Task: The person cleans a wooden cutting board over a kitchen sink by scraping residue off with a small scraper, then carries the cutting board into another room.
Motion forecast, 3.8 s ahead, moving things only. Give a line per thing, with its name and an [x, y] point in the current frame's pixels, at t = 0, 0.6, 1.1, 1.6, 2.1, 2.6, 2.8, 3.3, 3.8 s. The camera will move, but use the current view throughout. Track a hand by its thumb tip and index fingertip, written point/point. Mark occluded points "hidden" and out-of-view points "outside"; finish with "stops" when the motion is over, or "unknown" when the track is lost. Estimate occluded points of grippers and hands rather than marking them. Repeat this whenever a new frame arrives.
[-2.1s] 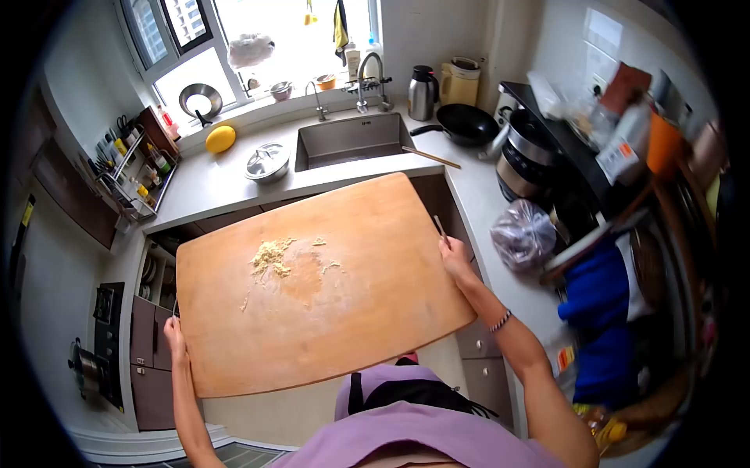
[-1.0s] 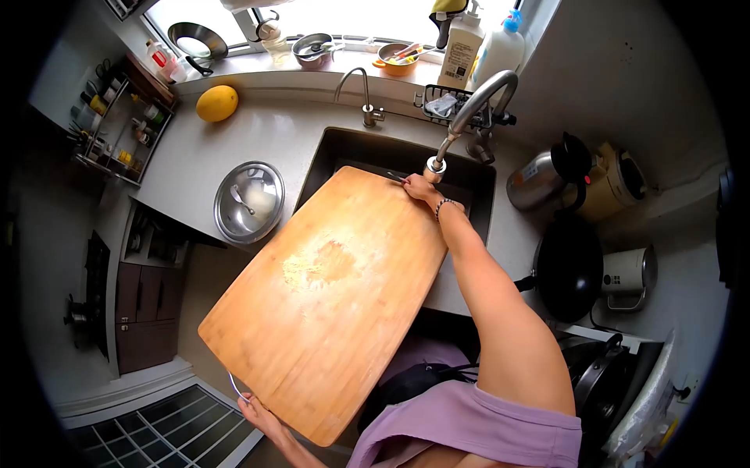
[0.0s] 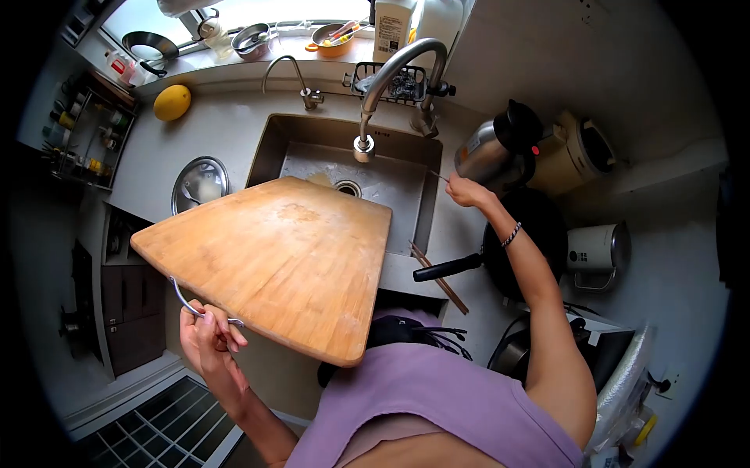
wooden cutting board: [291, 255] [269, 276] [272, 276] [272, 262] [286, 261] [287, 265] [282, 268] [270, 268] [265, 260]
small red-handled scraper: [444, 179] [457, 210] stops
left hand: [201, 310]/[204, 303] [196, 342]/[199, 334] [200, 341]/[203, 341] [207, 341]/[207, 350] [207, 353]/[209, 349] [197, 346]/[203, 349] [195, 343]/[201, 345] [214, 355]/[215, 366] [215, 351]/[213, 357]
right hand: [445, 186]/[453, 186] [461, 218]/[463, 218] [294, 285]/[268, 271] [283, 242]/[269, 232] [403, 145]/[405, 154] [400, 147]/[385, 150] [351, 177]/[338, 184] [305, 212]/[300, 210] [289, 198]/[288, 191]

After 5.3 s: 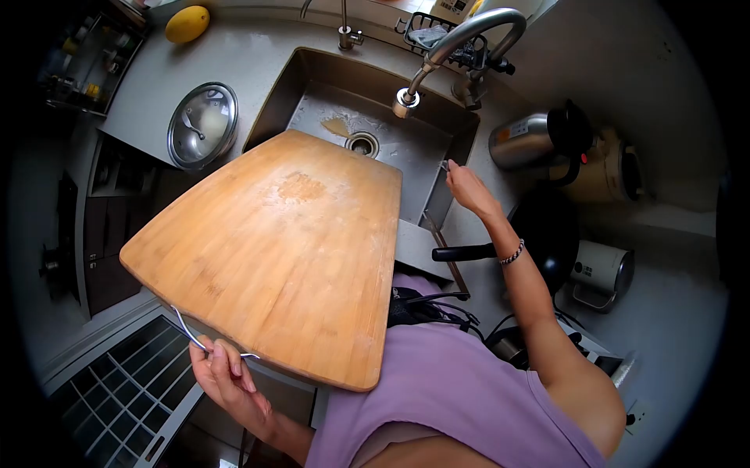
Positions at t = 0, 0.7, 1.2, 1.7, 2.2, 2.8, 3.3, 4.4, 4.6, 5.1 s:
wooden cutting board: [284, 246] [263, 246] [255, 248] [240, 250] [233, 251] [223, 255] [238, 258] [257, 254] [262, 252] [271, 249]
small red-handled scraper: [448, 170] [326, 188] [321, 184] [335, 188] [323, 181] [322, 180] [319, 176] [306, 207] [304, 205] [302, 202]
left hand: [215, 345]/[213, 345] [219, 344]/[216, 346] [220, 341]/[216, 341] [222, 344]/[213, 342] [228, 346]/[216, 344] [231, 350]/[217, 345] [224, 345]/[216, 343] stops
right hand: [447, 180]/[451, 176] [339, 190]/[343, 190] [334, 185]/[336, 181] [341, 186]/[344, 186] [331, 179]/[332, 181] [324, 176]/[327, 177] [322, 174]/[326, 176] [319, 205]/[326, 203] [318, 205]/[327, 204] [315, 205]/[317, 203]

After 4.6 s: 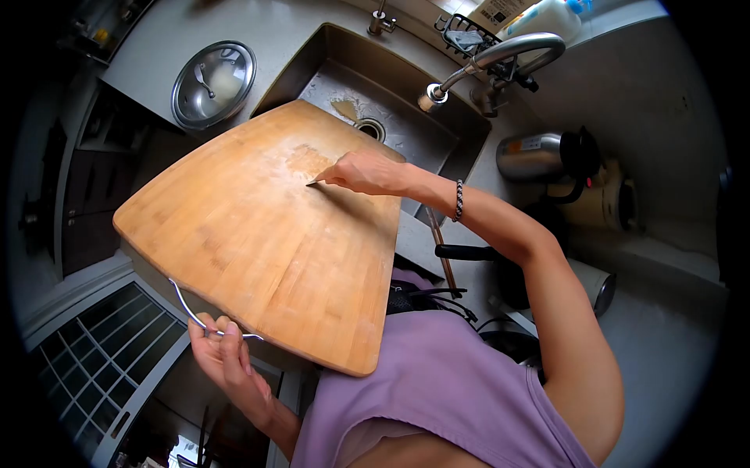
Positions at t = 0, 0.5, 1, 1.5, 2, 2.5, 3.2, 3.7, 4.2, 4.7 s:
wooden cutting board: [279, 225] [288, 222] [274, 218] [293, 206] [283, 208] [276, 205] [275, 206] [274, 204] [273, 202] [267, 205]
small red-handled scraper: [318, 181] [314, 178] [320, 183] [311, 174] [322, 186] [286, 163] [285, 157] [279, 150] [294, 119] [295, 140]
left hand: [227, 322]/[217, 326] [226, 321]/[217, 327] [219, 316]/[219, 322] [228, 304]/[224, 328] [230, 312]/[217, 327] [229, 312]/[211, 318] [228, 307]/[215, 319] [226, 302]/[214, 319] [228, 305]/[207, 307] [229, 309]/[215, 320]
right hand: [333, 183]/[341, 184] [328, 183]/[329, 181] [339, 184]/[320, 182] [337, 178]/[313, 171] [349, 183]/[323, 179] [308, 162]/[307, 160] [305, 157]/[300, 155] [300, 155]/[295, 154] [303, 128]/[306, 132] [310, 142]/[314, 145]

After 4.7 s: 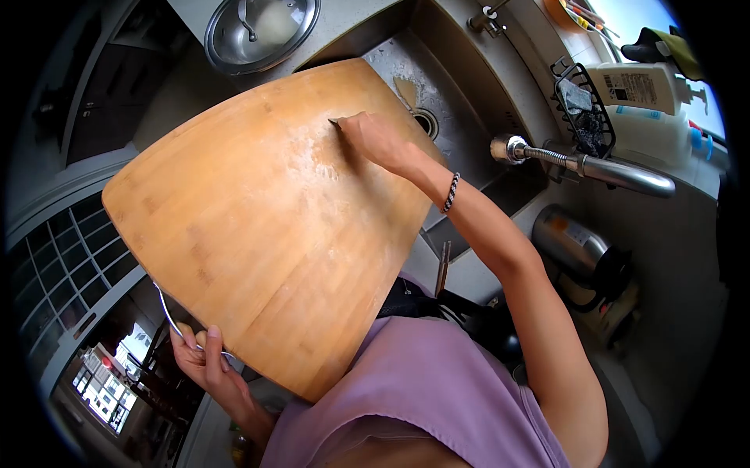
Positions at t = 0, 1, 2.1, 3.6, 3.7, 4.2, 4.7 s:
wooden cutting board: [275, 215] [282, 203] [284, 224] [306, 216] [306, 216] [312, 219] [313, 218]
small red-handled scraper: [336, 122] [373, 82] [275, 202] [386, 183] [385, 185] [385, 184] [382, 176]
right hand: [353, 131]/[355, 135] [376, 87]/[376, 88] [293, 211]/[282, 199] [395, 191]/[394, 189] [396, 196]/[397, 197] [393, 188]/[393, 187] [393, 180]/[389, 181]

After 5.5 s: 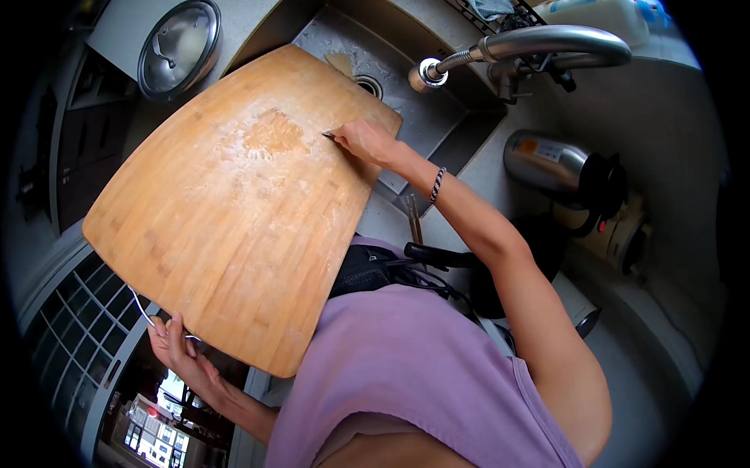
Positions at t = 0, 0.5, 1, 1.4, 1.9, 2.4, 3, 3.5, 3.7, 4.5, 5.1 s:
wooden cutting board: [244, 204] [245, 206] [238, 213] [231, 216] [230, 219] [232, 221] [225, 229] [212, 238] [204, 240] [180, 228] [200, 215]
small red-handled scraper: [332, 136] [333, 140] [303, 227] [277, 242] [282, 240] [273, 231] [279, 240] [272, 249] [275, 211] [268, 247] [269, 225]
left hand: [171, 312]/[165, 330] [171, 310]/[165, 330] [171, 312]/[164, 329] [173, 311]/[165, 328] [172, 310]/[168, 329] [174, 311]/[169, 328] [176, 306]/[171, 325] [176, 309]/[171, 325] [175, 312]/[172, 326] [166, 314]/[181, 328] [177, 315]/[190, 327]
right hand: [342, 143]/[345, 144] [345, 148]/[348, 151] [333, 235]/[309, 218] [309, 251]/[284, 231] [312, 248]/[287, 228] [307, 249]/[282, 228] [302, 246]/[296, 236] [302, 256]/[286, 238] [300, 231]/[292, 218] [279, 275]/[279, 254] [281, 251]/[287, 252]

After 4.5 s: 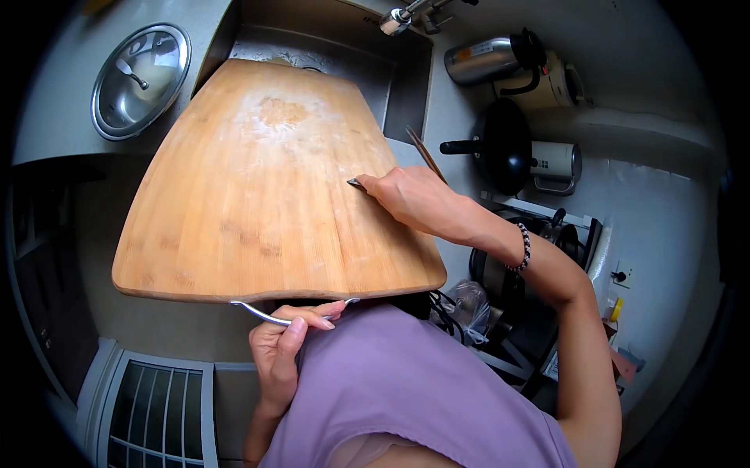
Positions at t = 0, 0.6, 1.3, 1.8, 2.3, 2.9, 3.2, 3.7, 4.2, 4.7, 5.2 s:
wooden cutting board: [275, 183] [275, 180] [269, 182] [271, 172] [283, 165] [276, 158] stops
small red-handled scraper: [357, 184] [342, 170] [324, 217] [307, 207] [305, 214] [300, 210] [302, 203] [302, 191] [304, 193] [297, 191] [293, 173]
left hand: [299, 319]/[325, 325] [302, 325]/[324, 331] [285, 320]/[297, 324] [279, 315]/[283, 315] [267, 295]/[271, 303] [271, 276]/[264, 289] [270, 278]/[267, 291] stops
right hand: [385, 199]/[370, 184] [368, 184]/[372, 185] [349, 227]/[343, 211] [324, 221]/[324, 207] [320, 227]/[316, 211] [311, 222]/[311, 217] [309, 216]/[311, 212] [312, 207]/[312, 206] [314, 208]/[314, 205] [304, 192]/[308, 191] [301, 175]/[305, 173]

